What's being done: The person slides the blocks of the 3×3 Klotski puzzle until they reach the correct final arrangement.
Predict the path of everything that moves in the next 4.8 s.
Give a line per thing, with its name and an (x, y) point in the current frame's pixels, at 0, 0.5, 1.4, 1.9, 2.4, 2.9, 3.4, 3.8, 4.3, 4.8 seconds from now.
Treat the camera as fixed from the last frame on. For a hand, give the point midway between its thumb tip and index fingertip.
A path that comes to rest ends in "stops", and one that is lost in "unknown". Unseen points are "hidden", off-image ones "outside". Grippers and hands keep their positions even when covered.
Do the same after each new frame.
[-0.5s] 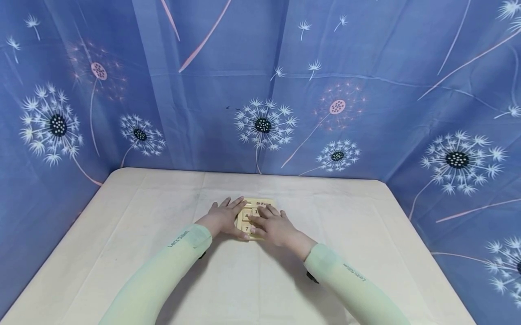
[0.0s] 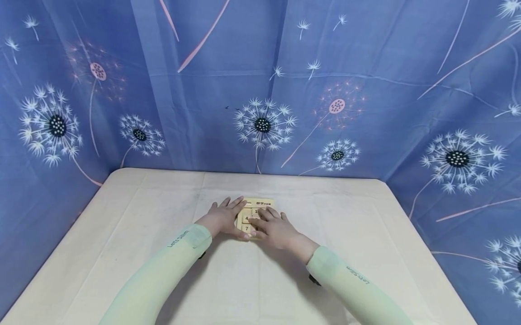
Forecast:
right hand: (252, 226) (253, 228) (264, 219) (262, 219) (260, 219) (255, 219) unknown

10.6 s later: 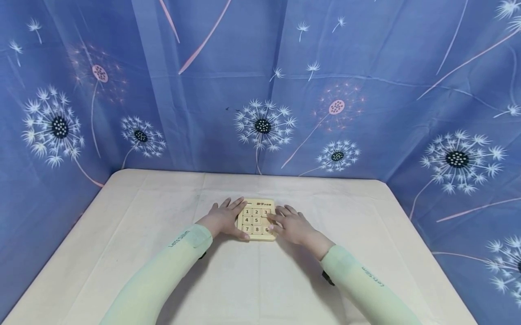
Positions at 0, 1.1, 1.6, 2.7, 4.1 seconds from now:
right hand: (271, 220) (275, 233) (275, 238) unknown

